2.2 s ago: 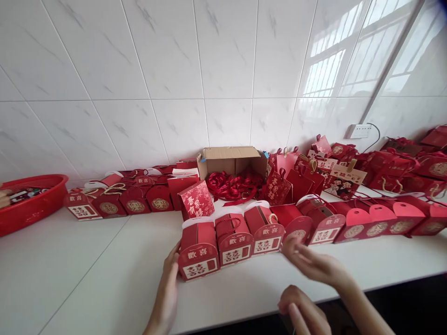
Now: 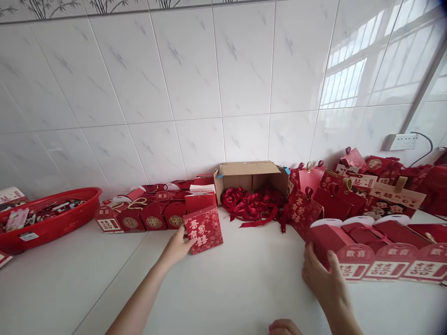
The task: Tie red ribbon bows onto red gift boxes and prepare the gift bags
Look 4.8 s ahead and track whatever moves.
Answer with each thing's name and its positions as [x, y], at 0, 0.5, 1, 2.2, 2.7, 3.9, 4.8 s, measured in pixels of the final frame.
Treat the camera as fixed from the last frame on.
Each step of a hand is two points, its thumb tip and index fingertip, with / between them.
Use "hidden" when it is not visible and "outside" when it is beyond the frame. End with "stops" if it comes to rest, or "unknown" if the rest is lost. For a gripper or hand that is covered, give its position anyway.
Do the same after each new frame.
red floral triangular gift box: [203, 230] [160, 234] [175, 231] stops
dark red handle strap: hidden hidden hidden hidden [282, 225] [270, 227] [265, 212]
left hand: [198, 237]/[194, 225] [154, 241]/[149, 235] [177, 267]/[177, 255] [181, 257]/[178, 257] [181, 256]/[179, 257] [181, 254]/[179, 257] [246, 232]/[249, 225]

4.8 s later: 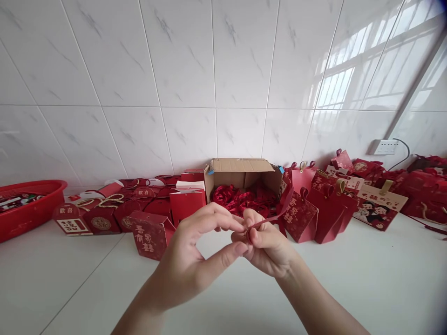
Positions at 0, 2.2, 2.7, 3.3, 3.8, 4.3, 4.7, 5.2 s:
red floral triangular gift box: [152, 234] [152, 234] [152, 234] [239, 243] [257, 251] stops
dark red handle strap: [269, 220] hidden [291, 222] [287, 225] [301, 220] [224, 295] outside outside

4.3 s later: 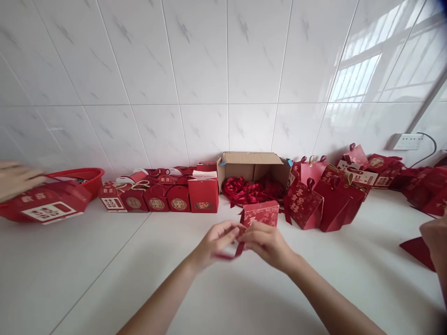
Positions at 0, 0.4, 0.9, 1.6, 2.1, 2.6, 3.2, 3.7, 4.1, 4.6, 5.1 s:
red floral triangular gift box: [261, 215] [261, 215] [261, 215] [261, 215] [261, 215] [261, 222] [263, 238] [262, 243] [275, 242] [270, 208] [267, 194]
dark red handle strap: [234, 251] [231, 282] [231, 291] [239, 260] [246, 289] [261, 264] [252, 261] [257, 263] [251, 240] [250, 187] [247, 204]
left hand: [241, 228]/[247, 232] [245, 247]/[250, 251] [248, 254]/[248, 256] [247, 246]/[243, 252] [242, 240]/[239, 244] [258, 207]/[244, 190] [256, 222]/[257, 223] [254, 236]/[258, 236] [253, 247]/[266, 249] [244, 196]/[255, 183] [252, 198]/[261, 192]
right hand: [244, 242]/[236, 244] [246, 258]/[240, 258] [246, 259]/[246, 261] [245, 253]/[249, 255] [252, 253]/[248, 256] [270, 228]/[269, 230] [266, 230]/[264, 231] [265, 234]/[270, 223] [266, 241]/[272, 242] [264, 217]/[273, 218] [259, 211]/[270, 209]

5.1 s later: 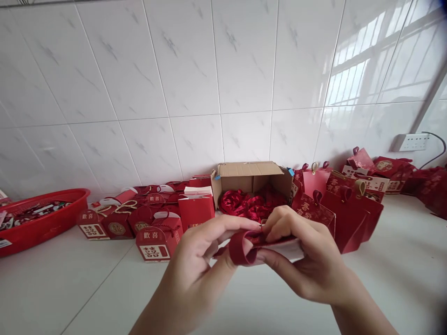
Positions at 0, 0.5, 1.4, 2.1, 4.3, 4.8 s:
red floral triangular gift box: [269, 246] [265, 243] [268, 234] [259, 256] [335, 209] [335, 209]
dark red handle strap: [242, 248] [249, 278] [254, 281] [247, 215] hidden hidden
left hand: [248, 240]/[261, 230] [255, 265]/[274, 265] [252, 253]/[263, 257] [247, 225]/[236, 209] unknown
right hand: [259, 255]/[276, 254] [268, 260]/[281, 263] [271, 250]/[290, 263] [257, 231]/[278, 223] [294, 199]/[297, 207] [302, 188]/[302, 189]

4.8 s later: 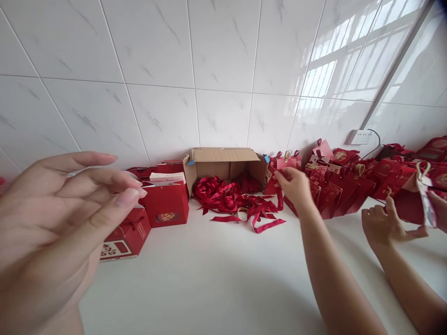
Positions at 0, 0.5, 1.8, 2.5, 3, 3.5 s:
bunch of red satin ribbons: [258, 212] [258, 224] hidden [333, 206] [334, 214] [329, 224]
red satin ribbon: [225, 219] [225, 219] [197, 271] [182, 260] [181, 268] [207, 208]
red strap with flower end: hidden hidden [225, 282] [228, 297] stops
right hand: [274, 174]/[275, 176] [264, 224]/[275, 224] unknown

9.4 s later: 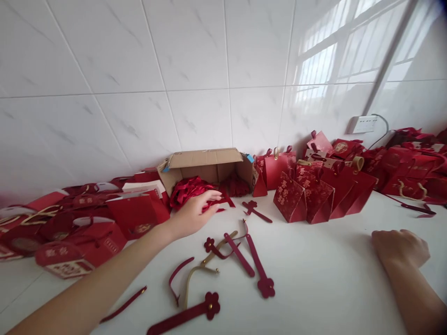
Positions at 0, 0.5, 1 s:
red satin ribbon: [203, 197] [194, 211] [194, 211]
red strap with flower end: [186, 315] [186, 315] [186, 279]
thin red strap with gold stud: [124, 305] [124, 305] [135, 295]
left hand: [220, 204]/[223, 195] outside/[93, 310] [118, 310]/[123, 310]

